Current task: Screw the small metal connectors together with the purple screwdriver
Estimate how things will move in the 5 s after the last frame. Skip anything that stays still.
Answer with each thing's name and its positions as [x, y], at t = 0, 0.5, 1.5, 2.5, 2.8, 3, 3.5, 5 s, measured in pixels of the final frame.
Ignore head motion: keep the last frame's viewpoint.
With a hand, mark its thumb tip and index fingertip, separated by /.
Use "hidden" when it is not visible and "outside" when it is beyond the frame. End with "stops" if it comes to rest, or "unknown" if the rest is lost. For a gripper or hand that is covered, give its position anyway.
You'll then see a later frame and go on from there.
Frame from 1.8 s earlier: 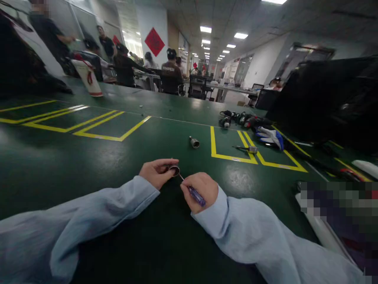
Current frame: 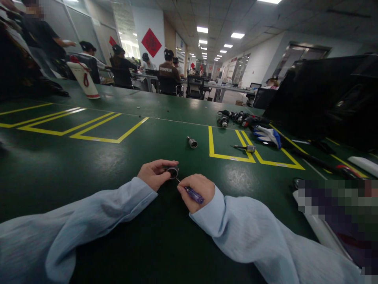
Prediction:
purple screwdriver: [192, 192] [191, 193] [191, 194] [192, 194] [191, 197] [194, 190] [201, 178] [215, 171]
right hand: [181, 189]/[179, 192] [180, 188]/[178, 190] [181, 189]/[179, 191] [181, 188]/[180, 189] [182, 191]/[178, 193] [183, 185]/[180, 188] [187, 173]/[187, 176] [200, 165]/[201, 176]

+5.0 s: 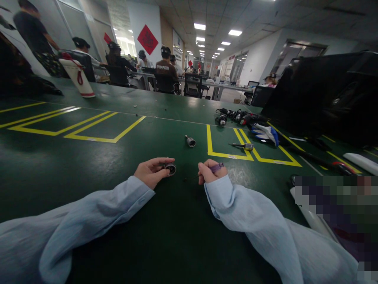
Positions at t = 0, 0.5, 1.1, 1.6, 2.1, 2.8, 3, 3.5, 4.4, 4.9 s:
purple screwdriver: [214, 169] [209, 169] [211, 173] [202, 179] [202, 182] [204, 180] [209, 174] [203, 173] [203, 168] [205, 167]
small metal connector: [170, 169] [179, 170] stops
left hand: [174, 171]/[174, 161] [183, 172]/[182, 161] [179, 172]/[180, 158] [182, 170]/[182, 158] [180, 168]/[182, 160] [179, 168]/[183, 161] [179, 173]/[183, 161] [178, 178]/[185, 164] [179, 178]/[186, 164] [178, 175]/[183, 160]
right hand: [198, 163]/[200, 174] [195, 162]/[196, 174] [200, 163]/[199, 177] [189, 171]/[187, 178] [188, 175]/[186, 180] [190, 173]/[189, 181] [194, 167]/[193, 178] [188, 168]/[190, 178] [187, 163]/[190, 171] [190, 160]/[193, 169]

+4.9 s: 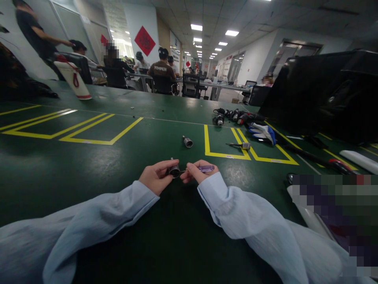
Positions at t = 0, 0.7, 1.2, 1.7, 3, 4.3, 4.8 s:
purple screwdriver: [201, 169] [197, 178] [195, 184] [196, 186] [225, 154] [225, 170] [208, 198]
small metal connector: [174, 171] [173, 170] [171, 172] [168, 164] [174, 141] stops
small metal connector: [187, 142] [187, 142] [187, 142] [187, 142] [187, 142] [174, 186] [173, 184]
left hand: [175, 177]/[179, 162] [174, 172]/[178, 160] [173, 171]/[178, 163] [171, 161]/[172, 153] [175, 153]/[176, 154] [182, 193]/[180, 183] [184, 189]/[177, 187]
right hand: [186, 162]/[189, 171] [182, 173]/[182, 178] [179, 179]/[179, 183] [181, 180]/[179, 185] [219, 145]/[220, 151] [221, 158]/[223, 174] [192, 194]/[189, 197]

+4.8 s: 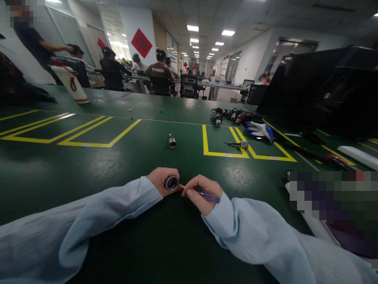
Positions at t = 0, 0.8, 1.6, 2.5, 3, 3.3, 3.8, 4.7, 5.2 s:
purple screwdriver: [204, 195] [202, 188] [201, 188] [200, 188] [200, 189] [200, 190] [200, 194] [199, 190] [200, 197]
right hand: [189, 192]/[185, 195] [185, 187]/[186, 190] [185, 187]/[186, 189] [184, 186]/[184, 188] [182, 187]/[184, 190] [184, 188]/[184, 190] [183, 189]/[182, 193] [184, 188]/[183, 190] [183, 194]/[182, 198]

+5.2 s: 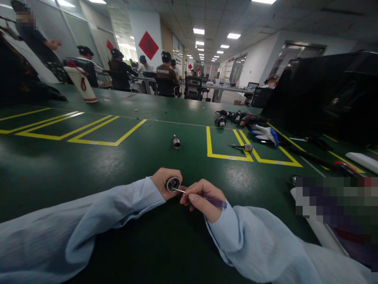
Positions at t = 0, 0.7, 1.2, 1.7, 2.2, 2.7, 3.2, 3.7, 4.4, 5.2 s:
purple screwdriver: [207, 199] [212, 200] [208, 192] [204, 199] [210, 188] [206, 196] [210, 186] [210, 198] [213, 193] [192, 174]
small metal connector: [173, 184] [175, 188] [175, 190] [176, 191] [177, 190] [177, 193] [175, 188] [176, 188] [171, 181] [181, 175]
left hand: [186, 188]/[176, 189] [185, 193]/[179, 193] [186, 196]/[179, 194] [186, 196]/[179, 193] [186, 198]/[180, 192] [187, 198]/[181, 195] [187, 194]/[180, 191] [188, 194]/[181, 192] [187, 189]/[179, 187] [183, 180]/[186, 172]
right hand: [190, 195]/[189, 198] [194, 188]/[196, 202] [190, 178]/[191, 197] [187, 187]/[192, 204] [195, 174]/[194, 192] [189, 184]/[193, 203] [199, 170]/[196, 186] [192, 186]/[191, 202] [199, 187]/[193, 192] [178, 181]/[184, 176]

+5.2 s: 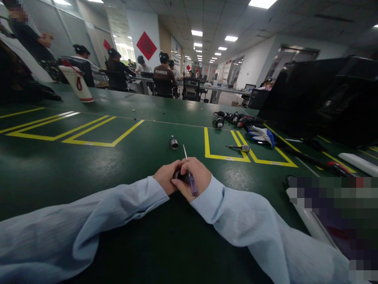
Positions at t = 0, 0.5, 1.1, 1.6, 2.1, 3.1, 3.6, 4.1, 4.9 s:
purple screwdriver: [190, 175] [211, 142] [210, 155] [208, 171] [196, 195] [202, 186] [201, 188] [199, 181] [199, 181]
small metal connector: [174, 144] [174, 144] [180, 144] [176, 175] [172, 182] stops
small metal connector: [179, 176] [200, 141] [193, 137] [198, 140] stops
left hand: [181, 181]/[184, 172] [177, 154]/[174, 134] [181, 151]/[180, 145] [180, 186]/[176, 173] [180, 187]/[175, 185] [182, 189]/[176, 186] stops
right hand: [176, 182]/[182, 177] [199, 143]/[205, 142] [197, 139]/[196, 138] [199, 163]/[195, 166] [183, 188]/[185, 194] [187, 179]/[190, 189] [188, 180]/[191, 190] [191, 173]/[196, 180] [192, 174]/[195, 181]

